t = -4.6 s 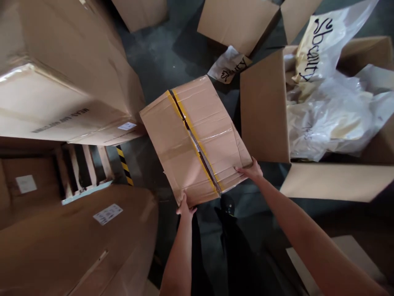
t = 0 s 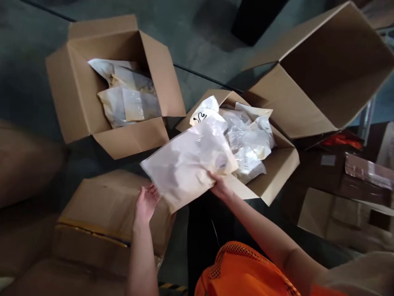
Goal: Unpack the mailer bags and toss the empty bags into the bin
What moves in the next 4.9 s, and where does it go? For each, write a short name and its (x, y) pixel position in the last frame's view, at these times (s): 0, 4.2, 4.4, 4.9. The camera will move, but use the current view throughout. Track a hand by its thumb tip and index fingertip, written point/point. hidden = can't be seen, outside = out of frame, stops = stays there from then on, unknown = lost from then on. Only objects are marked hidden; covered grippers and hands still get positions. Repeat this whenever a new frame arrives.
large white and cream mailer bag: (188, 164) (127, 90) (120, 80) (113, 74)
left hand: (143, 185)/(151, 185) (93, 92)/(107, 101) (77, 90)/(93, 97) (71, 82)/(87, 86)
right hand: (208, 171)/(204, 168) (142, 92)/(143, 99) (130, 77)/(136, 84) (129, 77)/(136, 81)

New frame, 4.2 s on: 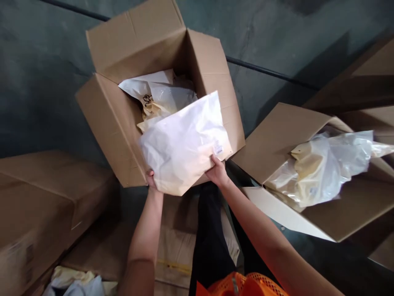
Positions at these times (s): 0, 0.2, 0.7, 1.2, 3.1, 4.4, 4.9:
large white and cream mailer bag: (185, 144) (180, 138) (169, 130) (161, 107) stops
small white and cream mailer bag: hidden hidden hidden (167, 144) (188, 160) (184, 174) (164, 157)
left hand: (153, 163)/(165, 163) (139, 171)/(150, 163) (131, 163)/(142, 150) (166, 152)/(169, 155) (181, 184)/(175, 178) (223, 162)/(231, 154) (196, 168)/(209, 171)
right hand: (211, 154)/(204, 150) (209, 157)/(205, 148) (205, 155)/(204, 141) (220, 171)/(222, 163) (211, 162)/(206, 160) unknown

